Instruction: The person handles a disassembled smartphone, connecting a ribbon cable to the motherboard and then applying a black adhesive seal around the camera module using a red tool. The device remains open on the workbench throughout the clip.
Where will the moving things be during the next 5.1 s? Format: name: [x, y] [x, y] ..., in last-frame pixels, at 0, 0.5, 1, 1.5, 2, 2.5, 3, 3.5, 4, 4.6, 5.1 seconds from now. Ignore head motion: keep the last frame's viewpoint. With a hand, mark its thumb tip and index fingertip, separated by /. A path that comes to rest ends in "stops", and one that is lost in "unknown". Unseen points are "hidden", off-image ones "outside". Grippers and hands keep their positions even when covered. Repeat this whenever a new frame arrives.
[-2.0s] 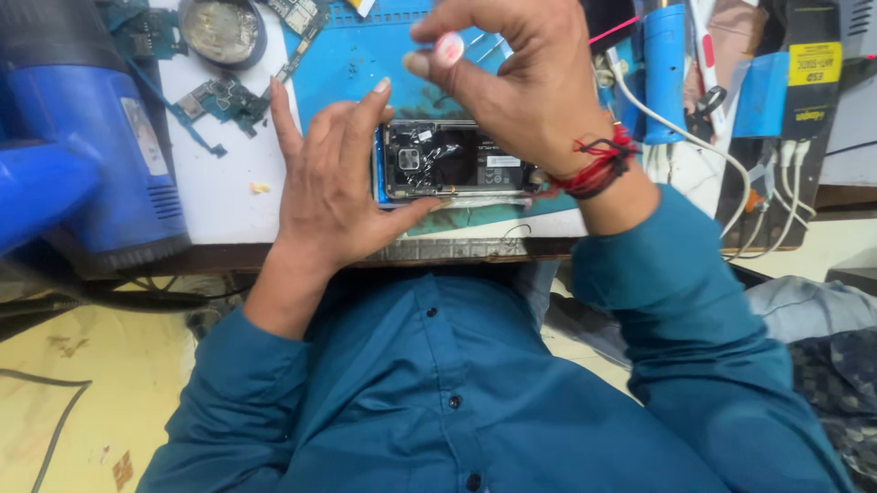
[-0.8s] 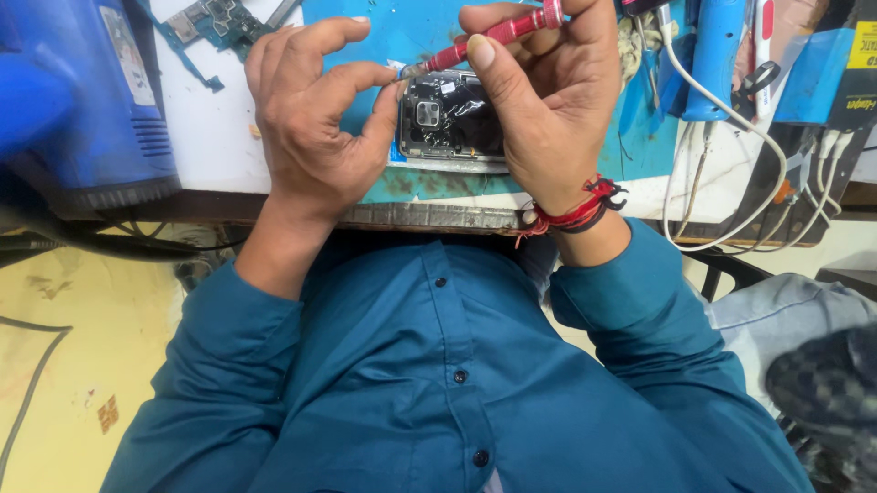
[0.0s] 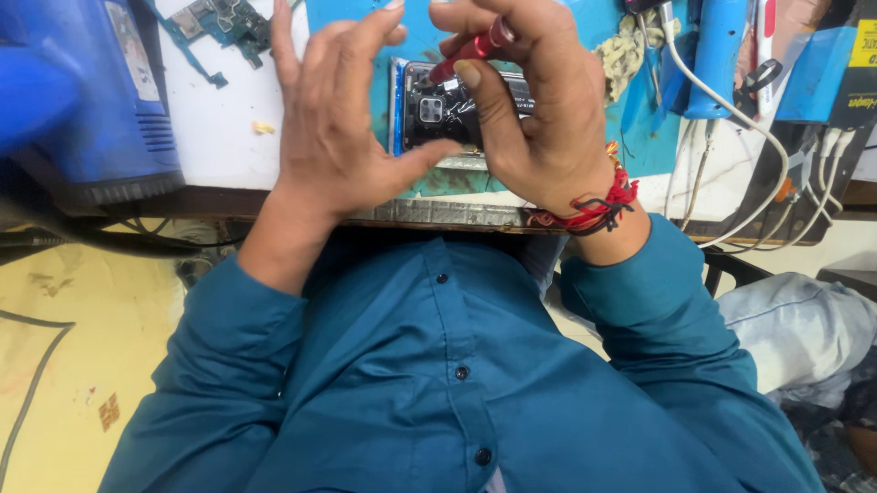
red precision screwdriver: [469, 53] [447, 70] [438, 74] hidden hidden hidden outside outside [489, 20] [474, 54] [474, 88]
left hand: [447, 143]/[395, 28] [450, 157]/[398, 18] [447, 159]/[397, 75] [439, 162]/[401, 112] [442, 159]/[405, 109] [440, 157]/[402, 108] [453, 101]/outside [437, 75]/outside [401, 70]/[398, 58] [394, 78]/[391, 76] [438, 148]/[405, 52]
right hand: [467, 62]/outside [445, 74]/[443, 32] [442, 76]/[482, 54] [434, 83]/[472, 62] [428, 71]/[468, 52] [421, 73]/[465, 56] outside unknown

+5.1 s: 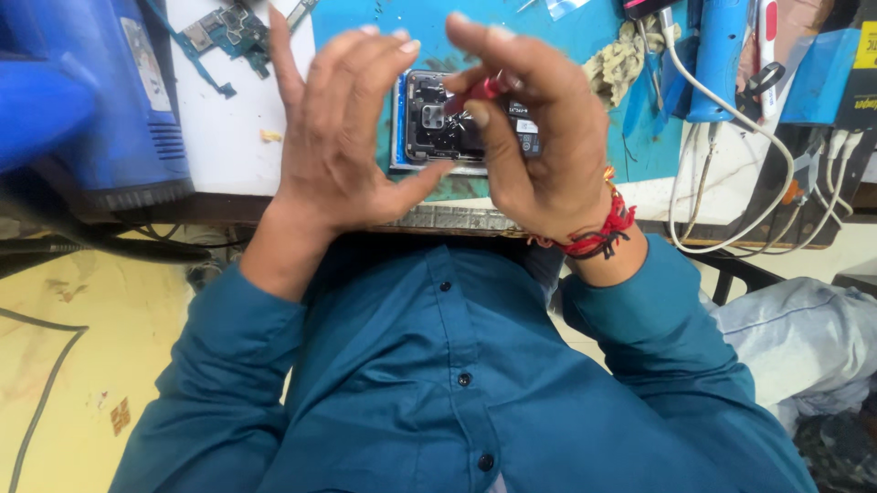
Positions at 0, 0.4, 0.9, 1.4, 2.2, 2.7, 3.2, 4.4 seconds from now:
red precision screwdriver: [476, 95] [458, 122] hidden hidden hidden hidden outside [480, 69]
left hand: [441, 154]/[408, 61] [450, 167]/[408, 46] [455, 166]/[411, 44] [454, 165]/[412, 45] [452, 167]/[411, 49] [450, 168]/[412, 50] [457, 165]/[362, 11] [394, 113]/[393, 111]
right hand: [473, 98]/[502, 41] [449, 127]/[445, 89] [430, 125]/[465, 113] [441, 119]/[485, 106] [443, 123]/[468, 94] [438, 123]/[472, 103] outside [485, 75]/[518, 3]

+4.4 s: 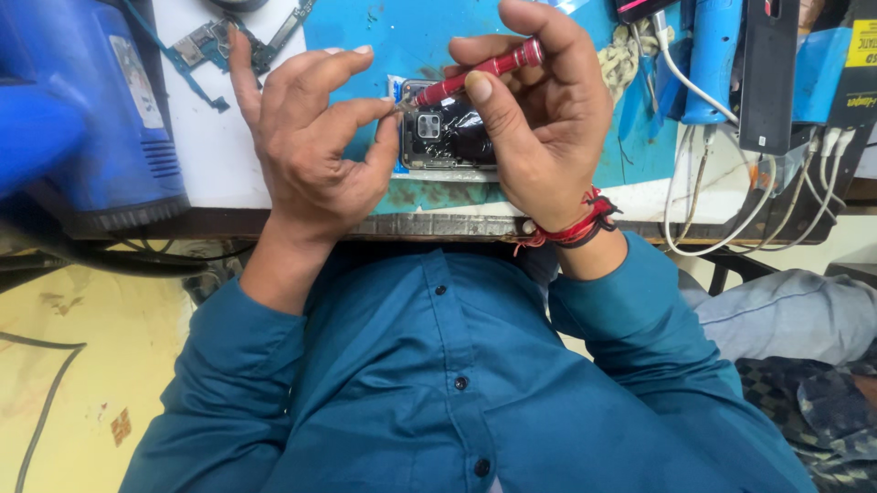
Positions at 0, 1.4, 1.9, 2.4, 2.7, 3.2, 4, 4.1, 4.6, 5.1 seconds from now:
red precision screwdriver: [474, 75] [500, 151] [478, 160] hidden hidden hidden hidden hidden [450, 3] [471, 8]
left hand: [389, 119]/[387, 117] [444, 177]/[419, 67] [442, 173]/[419, 66] [441, 170]/[418, 65] [442, 174]/[417, 65] [441, 174]/[415, 67] [439, 174]/[408, 61] [447, 174]/[411, 60] [442, 143]/outside [438, 129]/[344, 2]
right hand: [479, 81]/[511, 9] [508, 151]/[520, 109] [484, 163]/[483, 135] [482, 173]/[528, 163] [469, 168]/[512, 164] [465, 166]/[503, 163] [469, 159]/[496, 159] [472, 135]/[508, 131] outside outside

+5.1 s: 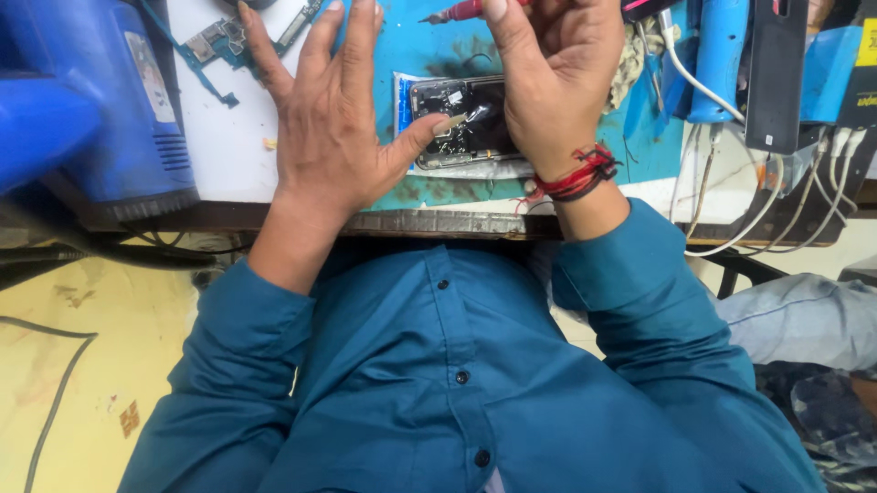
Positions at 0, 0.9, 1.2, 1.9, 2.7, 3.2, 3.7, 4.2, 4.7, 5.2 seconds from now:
red precision screwdriver: [477, 7] [479, 61] [483, 69] [467, 104] hidden hidden hidden [473, 9] [423, 13] [442, 32]
left hand: [444, 127]/[352, 1] [394, 92]/[390, 82] [391, 95]/[394, 86] [450, 175]/[405, 35] [437, 163]/[405, 38] [444, 171]/[407, 38] [432, 168]/[402, 40] [452, 166]/[372, 6] [432, 148]/outside [421, 136]/outside
right hand: outside [476, 63]/[508, 17] [471, 76]/[501, 33] [464, 112]/[481, 69] [445, 131]/[459, 116] [446, 123]/[454, 103] [439, 127]/[450, 103] [500, 15]/[510, 21] outside outside

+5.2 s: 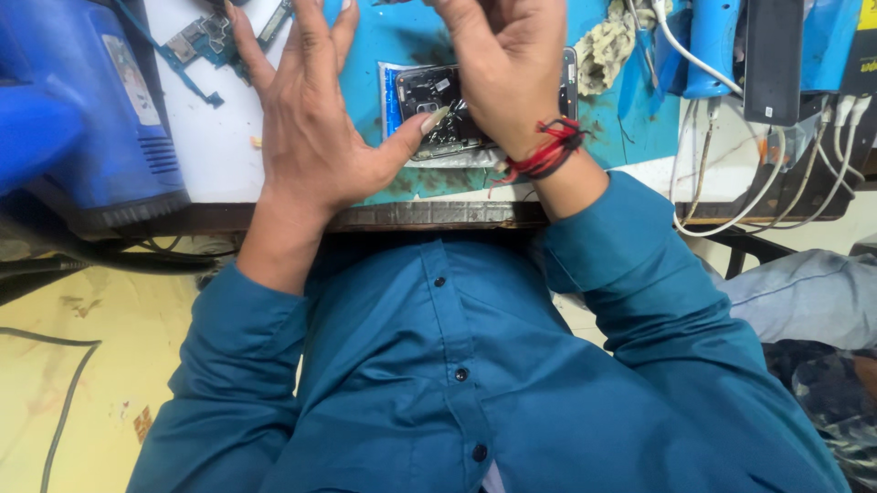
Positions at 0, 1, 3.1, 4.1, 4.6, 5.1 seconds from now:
red precision screwdriver: [426, 19] [467, 55] hidden hidden outside [442, 36]
left hand: [413, 128]/outside [384, 98]/[386, 100] [439, 167]/[384, 37] [354, 89]/[327, 13] [358, 93]/[339, 12] [378, 92]/[374, 90]
right hand: outside [463, 60]/[485, 9] [432, 30]/outside outside outside [453, 19]/[465, 30]

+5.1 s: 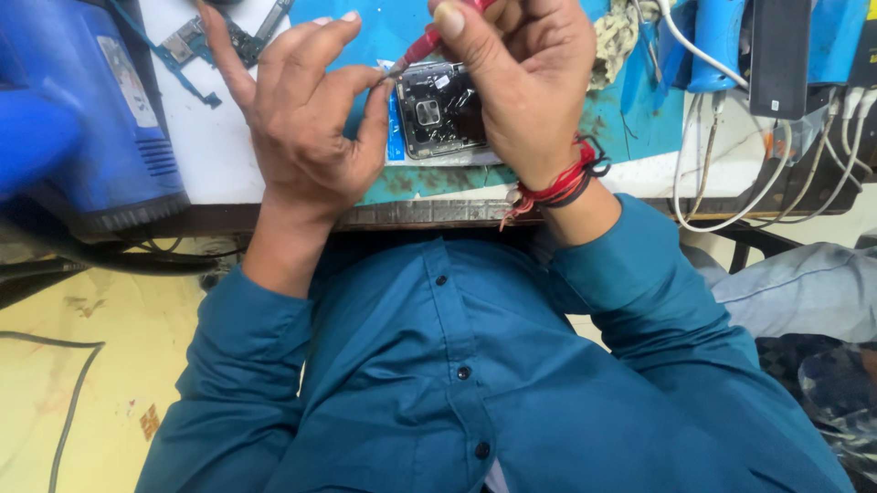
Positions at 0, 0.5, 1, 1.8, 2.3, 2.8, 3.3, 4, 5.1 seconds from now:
red precision screwdriver: [441, 32] [463, 37] [467, 34] [449, 61] [455, 112] [436, 141] hidden hidden [455, 16]
left hand: [377, 90]/[373, 87] [377, 88]/[376, 80] [384, 82]/[384, 70] [384, 99]/[382, 93] [445, 163]/[407, 36] [443, 163]/[404, 39] [437, 152]/[405, 37] [412, 154]/[406, 47] [375, 129]/[344, 46]
right hand: [452, 14]/[464, 25] [455, 41]/[481, 16] [462, 38]/[491, 17] [432, 73]/[464, 12] [455, 120]/[457, 73] [436, 150]/[426, 116] [428, 174]/[401, 157] [435, 163]/[428, 126] [434, 34]/[433, 5]

